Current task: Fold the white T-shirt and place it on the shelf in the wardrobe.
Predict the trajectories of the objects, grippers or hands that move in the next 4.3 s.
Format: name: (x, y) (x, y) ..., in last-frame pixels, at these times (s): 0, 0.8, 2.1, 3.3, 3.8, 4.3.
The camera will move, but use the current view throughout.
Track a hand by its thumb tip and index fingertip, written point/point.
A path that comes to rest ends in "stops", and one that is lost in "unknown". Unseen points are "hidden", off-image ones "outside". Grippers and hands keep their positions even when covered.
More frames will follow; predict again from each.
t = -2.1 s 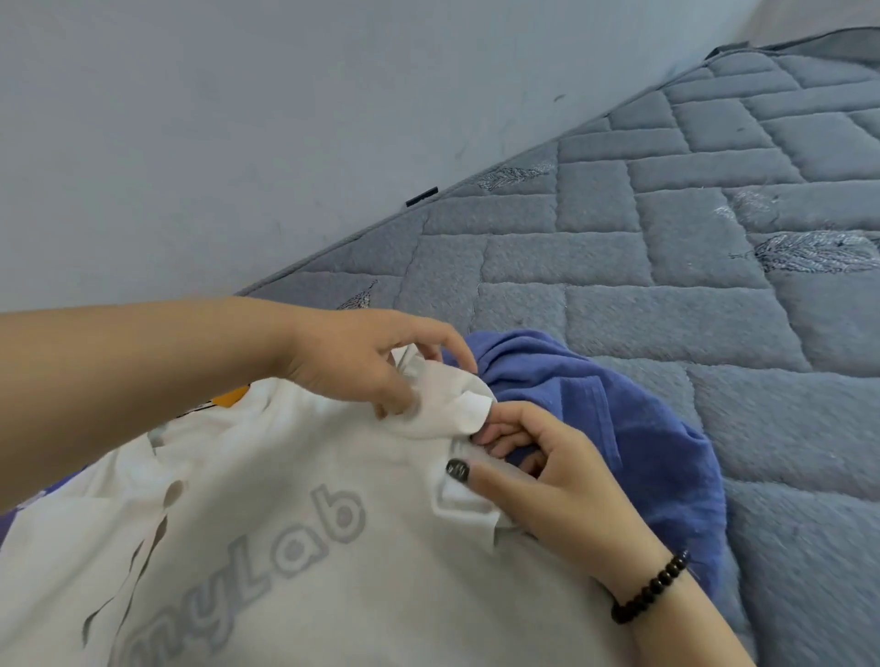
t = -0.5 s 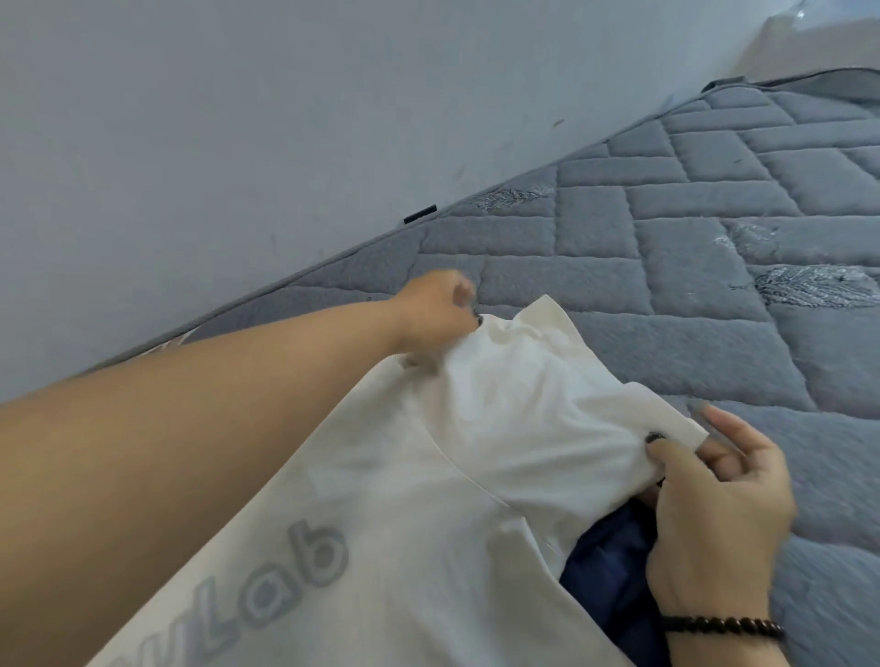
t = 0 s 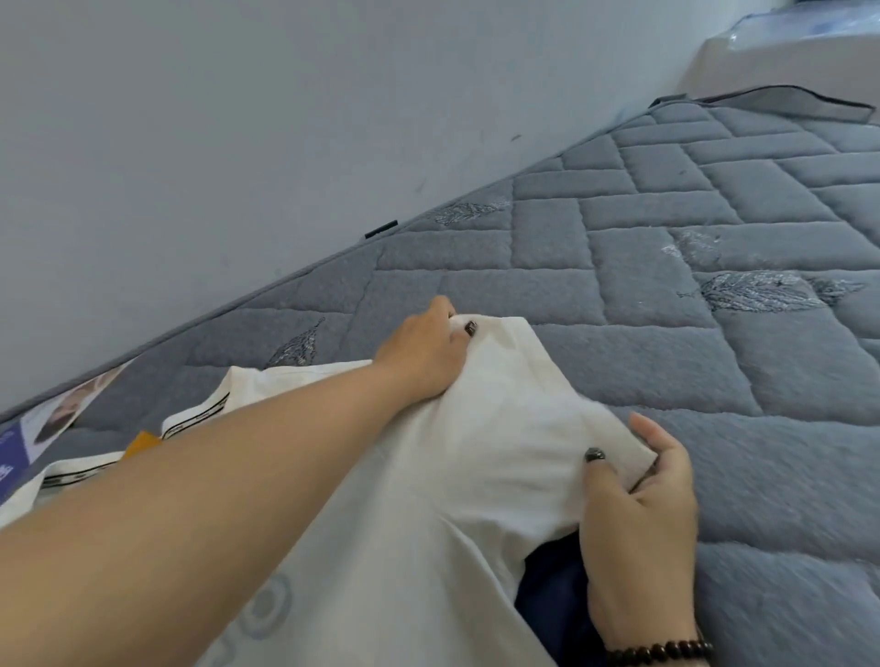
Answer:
white T-shirt: (399, 550) (330, 536) (306, 642) outside outside outside
left hand: (470, 323)/(451, 331) (431, 281)/(446, 253) (345, 348)/(330, 373) outside/(287, 631) outside outside
right hand: (585, 444)/(617, 403) (554, 428)/(575, 378) (413, 556)/(405, 531) (344, 546)/(425, 555) outside (23, 572)/(18, 567)

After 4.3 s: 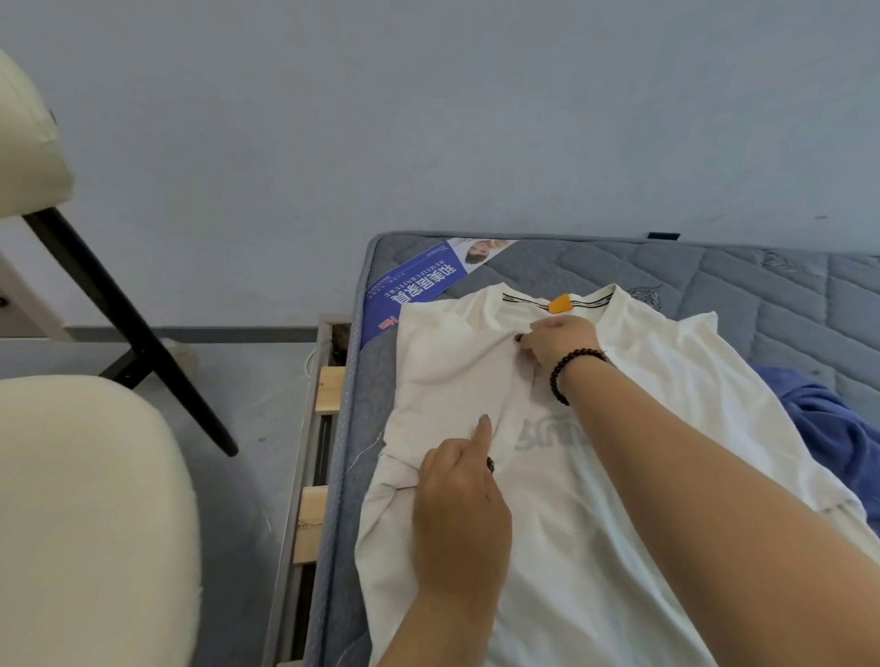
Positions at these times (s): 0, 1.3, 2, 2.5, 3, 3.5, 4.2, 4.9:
white T-shirt: (564, 516) (563, 466) (561, 481) (644, 537) outside outside outside outside
left hand: (482, 466)/(487, 420) (486, 294)/(479, 297) (488, 283)/(469, 288) (532, 323)/(502, 322) outside outside outside outside
right hand: (524, 335)/(526, 331) (622, 287)/(626, 302) (641, 277)/(639, 289) (754, 288)/(760, 290) outside outside outside (345, 516)/(389, 527)

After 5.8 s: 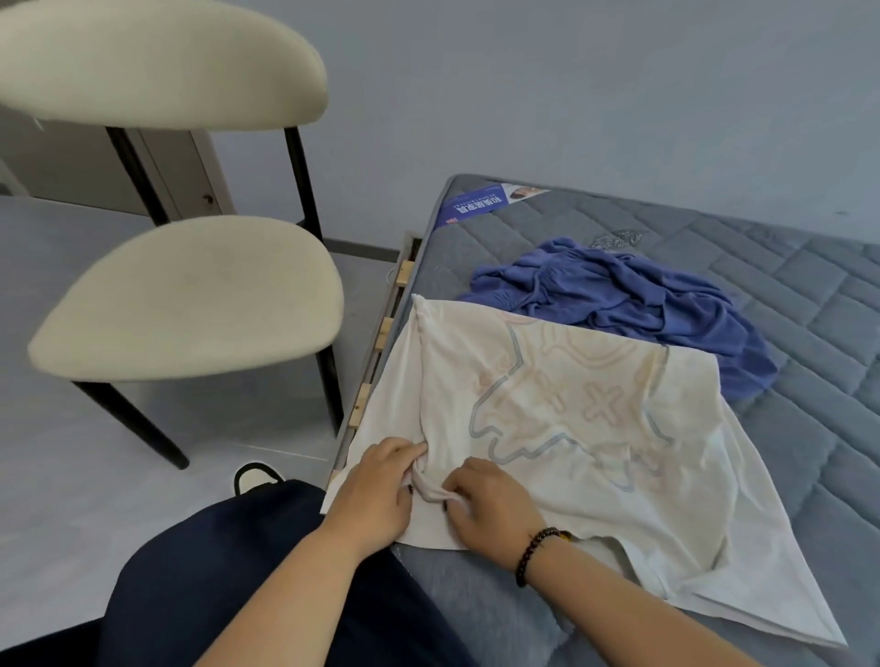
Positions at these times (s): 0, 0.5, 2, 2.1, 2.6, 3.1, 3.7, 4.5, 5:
white T-shirt: (571, 447) (577, 447) (556, 452) (561, 450) (530, 442) (555, 463) (551, 465) (542, 446) (550, 453)
left hand: (407, 482)/(428, 440) (382, 454)/(383, 451) (632, 614)/(662, 569) (634, 619)/(663, 574) (620, 419)/(618, 370) (575, 411)/(558, 376) (576, 410)/(559, 373) (751, 606)/(768, 577) (800, 595)/(851, 586)
right hand: (449, 500)/(444, 494) (487, 528)/(465, 482) (697, 354)/(698, 361) (719, 348)/(720, 342) (701, 383)/(709, 357) (697, 373)/(702, 358) (739, 375)/(728, 371) (751, 386)/(745, 373) (754, 376)/(745, 369)

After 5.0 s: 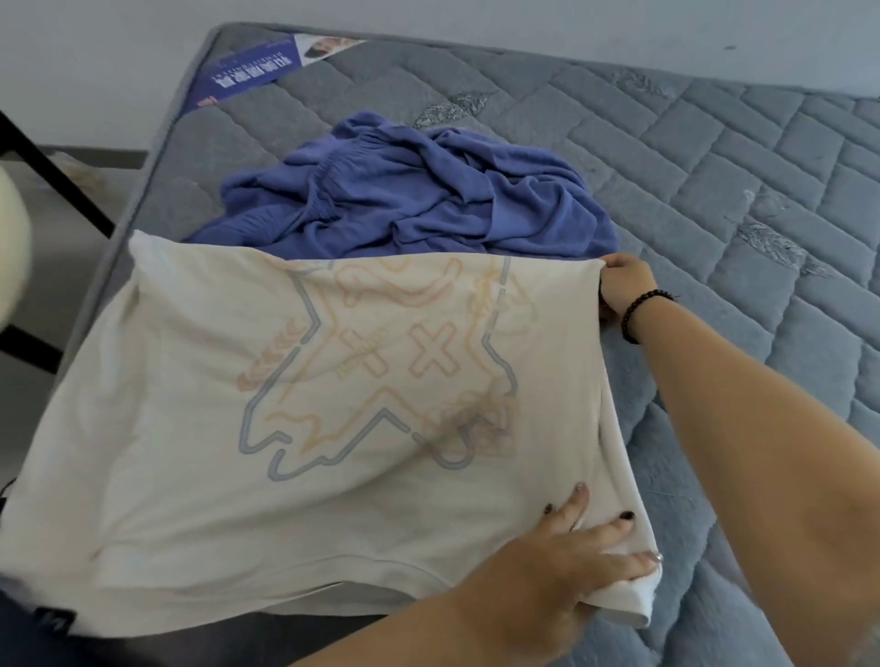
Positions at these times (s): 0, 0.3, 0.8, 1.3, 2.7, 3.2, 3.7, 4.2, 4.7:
white T-shirt: (337, 433) (339, 437) (333, 430) (229, 450) (129, 451) (108, 477) (131, 464) (109, 485) (101, 546)
left hand: (593, 586)/(653, 556) (558, 631)/(587, 548) (527, 558)/(530, 570) (266, 519)/(293, 487) (8, 516)/outside outside outside outside outside
right hand: (599, 279)/(588, 272) (591, 269)/(580, 277) (588, 253)/(604, 266) (486, 132)/(495, 135) (171, 653)/(248, 512) (278, 631)/outside (235, 548)/(286, 518) (224, 588)/(254, 589) (308, 618)/(315, 585)

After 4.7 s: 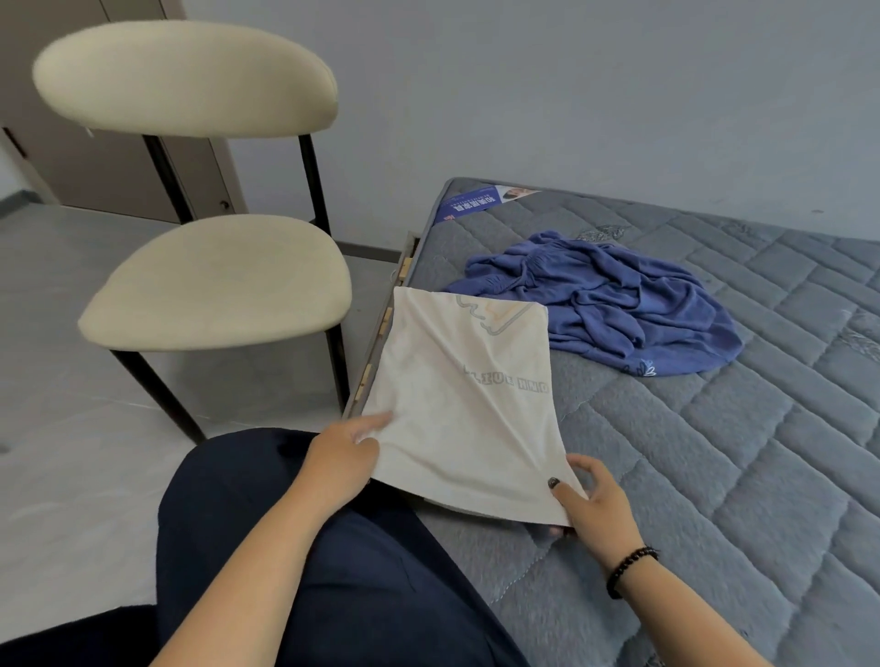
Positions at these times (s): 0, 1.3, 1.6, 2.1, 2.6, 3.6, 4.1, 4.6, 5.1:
white T-shirt: (465, 406) (466, 345) (464, 340) (463, 345) (464, 349) (465, 348) (461, 343) (468, 349) (475, 373)
left hand: (366, 441)/(396, 406) (391, 346)/(391, 349) (388, 329)/(392, 338) (381, 328)/(379, 331) (391, 299)/(388, 306) (437, 342)/(436, 327) (439, 339)/(417, 314) (431, 337)/(401, 333) (443, 369)/(426, 354)
right hand: (553, 484)/(556, 467) (551, 368)/(558, 363) (540, 385)/(536, 377) (549, 361)/(549, 359) (528, 307)/(527, 310) (512, 308)/(534, 278) (467, 345)/(485, 317) (506, 358)/(529, 350) (522, 370)/(520, 364)

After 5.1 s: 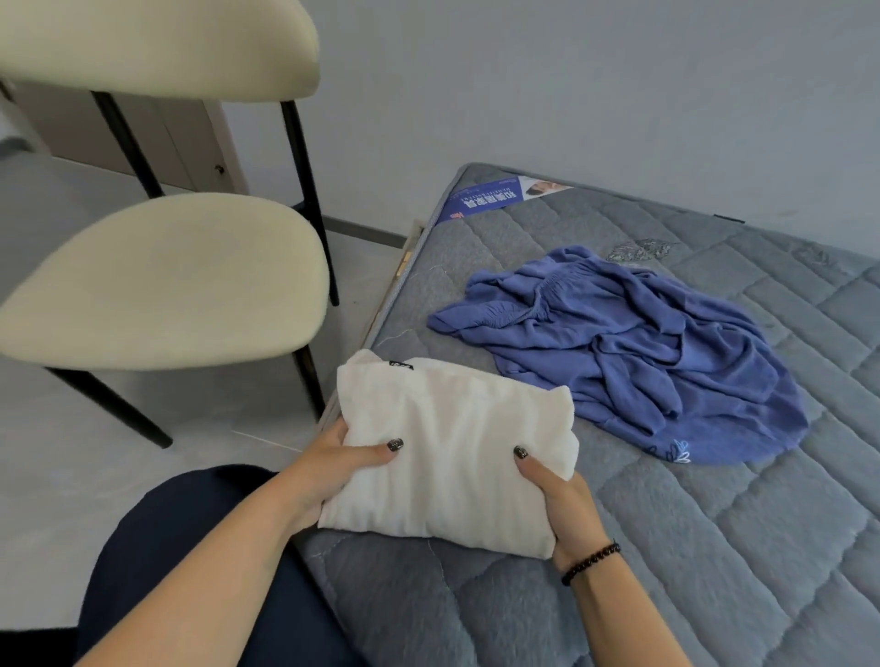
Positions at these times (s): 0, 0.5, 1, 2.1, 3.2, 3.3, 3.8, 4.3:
white T-shirt: (451, 454) (320, 438) (92, 340) hidden hidden hidden hidden hidden
left hand: (406, 452)/(392, 417) (227, 436)/(238, 387) (2, 336)/(6, 323) unknown
right hand: (513, 456)/(513, 441) (395, 429)/(397, 393) (166, 304)/(177, 293) unknown

